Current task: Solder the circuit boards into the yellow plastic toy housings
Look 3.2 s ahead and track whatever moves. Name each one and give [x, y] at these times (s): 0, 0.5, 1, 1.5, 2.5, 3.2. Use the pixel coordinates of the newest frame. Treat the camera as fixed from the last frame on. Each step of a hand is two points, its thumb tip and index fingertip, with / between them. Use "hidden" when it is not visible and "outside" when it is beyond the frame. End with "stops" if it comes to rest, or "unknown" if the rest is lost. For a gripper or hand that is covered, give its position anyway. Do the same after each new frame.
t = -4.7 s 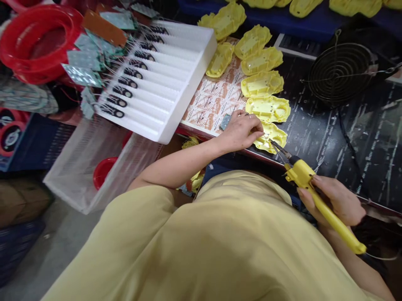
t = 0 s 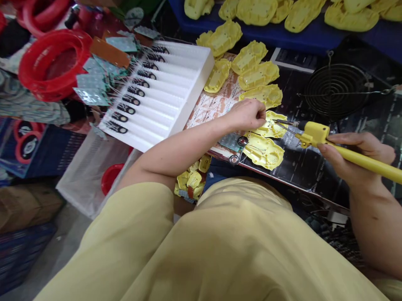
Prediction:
yellow soldering gun: [315, 135] [312, 132] [325, 137] [313, 132] [327, 149] [305, 154]
right hand: [316, 144]/[324, 140] [309, 147]/[321, 140] [316, 151]/[337, 133] [310, 146]/[324, 138] [317, 160]/[335, 156] [302, 163]/[311, 160]

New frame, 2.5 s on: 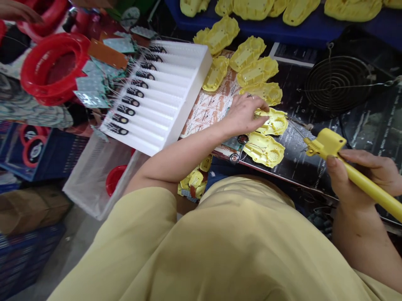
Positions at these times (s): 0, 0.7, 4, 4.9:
yellow soldering gun: [329, 144] [306, 150] [290, 73] [346, 134]
yellow plastic toy housing: [269, 122] [267, 136] stops
yellow plastic toy housing: [263, 94] [263, 94] [265, 94] [277, 109]
green circuit board with speaker: hidden hidden [123, 103] [206, 103]
left hand: [261, 117]/[266, 114] [259, 122]/[262, 125] [91, 42]/[109, 64] [262, 106]/[267, 107]
right hand: [318, 156]/[337, 151] [303, 159]/[312, 156] [270, 104]/[277, 98] [335, 155]/[363, 124]

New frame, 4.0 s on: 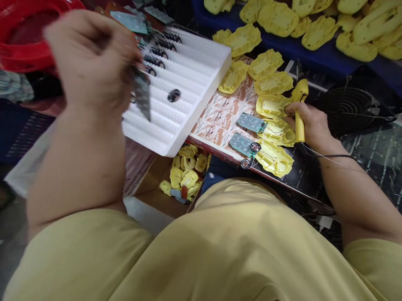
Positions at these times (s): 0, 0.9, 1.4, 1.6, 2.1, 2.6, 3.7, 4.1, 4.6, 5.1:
yellow soldering gun: [300, 92] [355, 154] [311, 148] [310, 146] [326, 148] [323, 145] [332, 143] [317, 142] [328, 145] [333, 150]
yellow plastic toy housing: [274, 106] [285, 122] stops
green circuit board with speaker: [142, 92] [222, 106] [244, 110] [244, 109] hidden hidden hidden hidden hidden hidden
left hand: [132, 23]/[132, 48] [272, 117]/[275, 118] [273, 117]/[276, 119] [274, 117]/[276, 119] [273, 117]/[276, 119] [274, 117]/[278, 118] [275, 119]/[280, 119] [274, 119]/[278, 120] [272, 120]/[277, 120] [272, 118]/[278, 111]
right hand: [278, 116]/[285, 112] [344, 171]/[370, 149] [302, 158]/[311, 163] [300, 157]/[308, 160] [314, 159]/[331, 151] [315, 156]/[327, 150] [322, 155]/[334, 155] [312, 152]/[319, 154] [317, 157]/[332, 151] [328, 162]/[337, 150]

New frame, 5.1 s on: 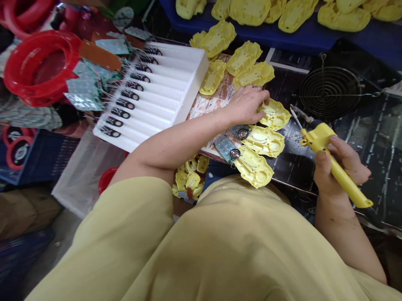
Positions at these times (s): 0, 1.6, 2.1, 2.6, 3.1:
yellow soldering gun: [320, 138] hidden hidden [327, 145] [338, 147]
yellow plastic toy housing: [254, 166] [219, 184] [170, 191] hidden hidden
yellow plastic toy housing: [264, 140] [223, 157] [164, 186] hidden hidden
yellow plastic toy housing: [273, 114] [202, 130] [153, 186] hidden hidden
yellow plastic toy housing: [254, 75] [254, 75] [254, 75] [254, 75] [263, 85]
yellow plastic toy housing: [244, 57] [244, 57] [244, 57] [244, 57] [252, 64]
green circuit board with speaker: [238, 131] [211, 154] [157, 192] hidden hidden
left hand: [258, 112]/[265, 103] [202, 151]/[216, 136] [155, 199]/[161, 188] [213, 186]/[220, 182] [257, 87]/[253, 75]

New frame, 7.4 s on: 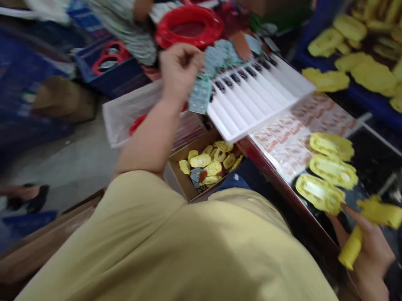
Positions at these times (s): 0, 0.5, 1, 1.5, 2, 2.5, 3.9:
yellow soldering gun: [379, 213] [396, 225] outside [355, 233] [360, 235] [363, 234] [338, 237]
green circuit board with speaker: [200, 94] [245, 123] [284, 147] [285, 148] [286, 149] [285, 149] [283, 154]
left hand: [209, 53]/[204, 66] [311, 166]/[310, 171] [305, 171]/[304, 175] [305, 171]/[304, 176] [306, 172]/[305, 178] [308, 174]/[305, 177] [303, 182]/[299, 185]
right hand: [330, 209]/[339, 205] [340, 214]/[346, 217] [379, 271]/outside [343, 238]/[356, 250] [348, 242]/[350, 247] [348, 239]/[366, 244] [334, 249]/[336, 252]

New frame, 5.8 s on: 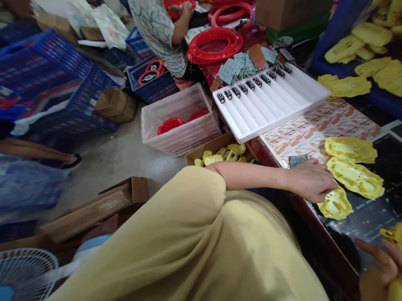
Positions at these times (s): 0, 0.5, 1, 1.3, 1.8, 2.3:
yellow soldering gun: hidden hidden outside [390, 168] outside outside
yellow plastic toy housing: [356, 177] [356, 177] [356, 177] [345, 172] [348, 184] [348, 184]
green circuit board with speaker: hidden hidden [237, 69] [277, 96] [316, 138] [318, 143]
left hand: [322, 189]/[319, 194] [255, 86]/[256, 91] [247, 58]/[240, 71] [302, 69]/[286, 83] [335, 168]/[338, 173] [330, 172]/[331, 175]

